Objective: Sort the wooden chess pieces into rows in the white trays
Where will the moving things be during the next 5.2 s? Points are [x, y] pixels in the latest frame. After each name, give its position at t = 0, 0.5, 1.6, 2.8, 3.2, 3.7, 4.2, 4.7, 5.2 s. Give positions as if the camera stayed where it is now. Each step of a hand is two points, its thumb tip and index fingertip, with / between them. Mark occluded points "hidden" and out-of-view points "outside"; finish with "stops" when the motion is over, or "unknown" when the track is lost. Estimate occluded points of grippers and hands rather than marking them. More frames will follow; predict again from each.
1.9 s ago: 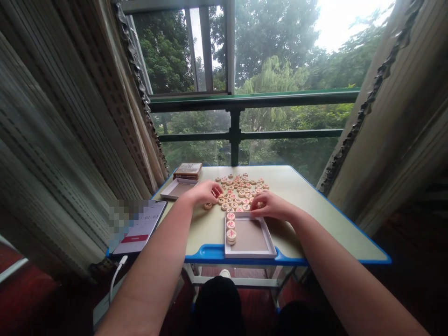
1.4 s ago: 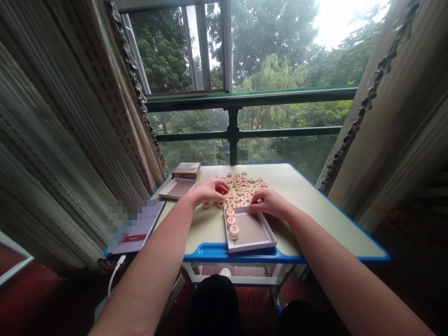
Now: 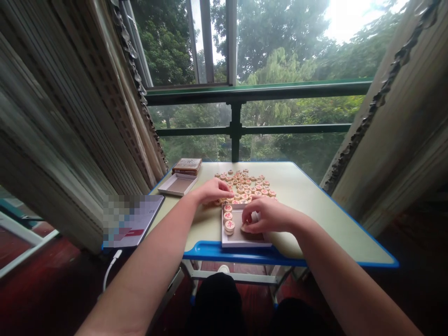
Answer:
round wooden chess piece with red character: [246, 227] [241, 231] [232, 235] [224, 238] stops
left hand: [236, 196]/[230, 197] [235, 195]/[230, 197] [234, 192]/[225, 197] [233, 190]/[224, 195] [226, 189]/[223, 192] [229, 189]/[230, 190] [230, 189]/[232, 188] [229, 190]/[233, 191] [224, 193]/[236, 196]
right hand: [246, 228]/[246, 225] [245, 235]/[242, 228] [239, 235]/[241, 231] [233, 227]/[241, 225] [246, 200]/[246, 199] [248, 209]/[245, 210] [257, 197]/[255, 200] [255, 198]/[252, 198] [266, 189]/[263, 182]

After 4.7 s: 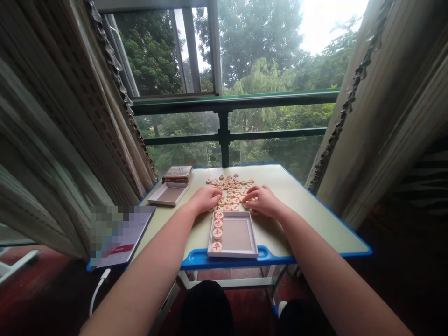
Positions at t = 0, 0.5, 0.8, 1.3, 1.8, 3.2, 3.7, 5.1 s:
round wooden chess piece with red character: hidden hidden hidden hidden [237, 199] [230, 221] [227, 220] [218, 224]
right hand: [245, 202]/[242, 202] [256, 193]/[253, 185] [256, 194]/[253, 193] [242, 199]/[242, 199] [237, 204]/[233, 199] [232, 219]/[231, 218] [230, 219]/[228, 219] [243, 196]/[244, 196]

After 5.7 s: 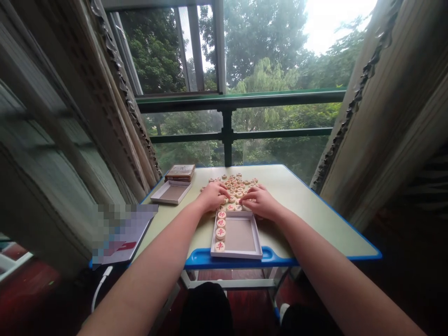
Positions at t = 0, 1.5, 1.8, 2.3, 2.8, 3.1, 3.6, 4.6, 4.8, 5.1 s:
left hand: [222, 195]/[230, 198] [222, 189]/[225, 189] [221, 183]/[226, 180] [221, 187]/[224, 181] [224, 188]/[225, 184] [228, 188]/[227, 183] [231, 189]/[228, 184] [225, 190]/[224, 191] [225, 190]/[224, 192] [229, 193]/[228, 195]
right hand: [242, 200]/[239, 202] [245, 184]/[241, 186] [248, 183]/[246, 185] [250, 185]/[245, 185] [246, 186]/[244, 185] [240, 186]/[236, 181] [237, 188]/[233, 185] [261, 193]/[264, 194] [259, 191]/[263, 192] [257, 192]/[260, 192]

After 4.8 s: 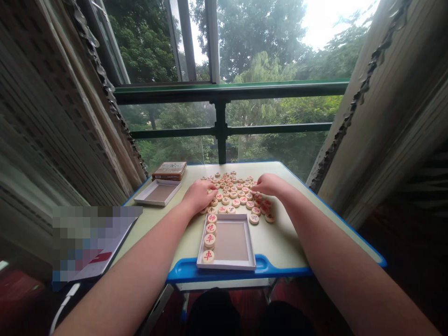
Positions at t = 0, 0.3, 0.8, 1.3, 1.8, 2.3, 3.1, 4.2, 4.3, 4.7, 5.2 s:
left hand: [217, 190]/[216, 191] [221, 193]/[221, 196] [221, 193]/[220, 195] [220, 193]/[220, 195] [227, 208]/[224, 209] [225, 213]/[222, 216] [230, 204]/[231, 210] [225, 202]/[226, 203] [223, 203]/[225, 204] [225, 202]/[225, 203] [226, 201]/[224, 202]
right hand: [254, 190]/[259, 191] [252, 192]/[255, 192] [242, 201]/[239, 196] [242, 203]/[241, 197] [242, 205]/[242, 201] [250, 205]/[249, 201] [250, 209]/[251, 204] [249, 207]/[252, 204] [249, 207]/[254, 204] [261, 206]/[270, 203] [257, 204]/[266, 203]

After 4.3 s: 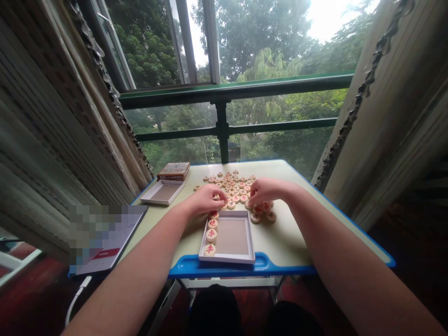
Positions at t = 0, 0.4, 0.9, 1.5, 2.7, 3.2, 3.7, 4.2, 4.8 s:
left hand: [225, 203]/[227, 203] [226, 201]/[226, 203] [228, 200]/[226, 202] [228, 202]/[225, 203] [232, 208]/[229, 210] [227, 200]/[226, 202] [222, 197]/[224, 197] [229, 201]/[229, 202] [227, 201]/[227, 202]
right hand: [251, 206]/[256, 203] [263, 204]/[272, 202] [259, 203]/[268, 202] [257, 203]/[264, 203] [266, 210]/[273, 206] [261, 198]/[263, 196] [259, 196]/[263, 195] [260, 195]/[263, 191] [259, 195]/[259, 193]

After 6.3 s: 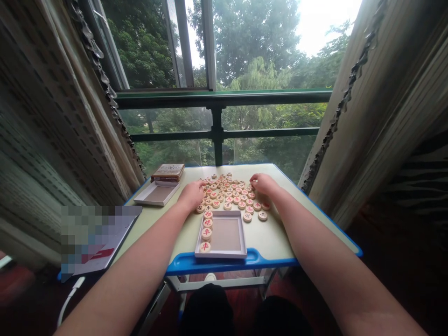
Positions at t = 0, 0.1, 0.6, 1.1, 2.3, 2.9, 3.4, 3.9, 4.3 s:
round wooden chess piece: [253, 183] [254, 183] [234, 181] [221, 184] [223, 195] [207, 236] [204, 245] stops
left hand: [202, 187]/[207, 185] [202, 188]/[207, 187] [219, 188]/[220, 187] [221, 187]/[221, 188] [216, 211]/[214, 213] [210, 211]/[208, 214] stops
right hand: [253, 184]/[249, 183] [255, 184]/[251, 183] [232, 184]/[233, 179] [222, 188]/[220, 182] [223, 200]/[222, 196] [211, 244]/[205, 235] [207, 255]/[203, 245] [209, 246]/[201, 247] [207, 244]/[200, 244]

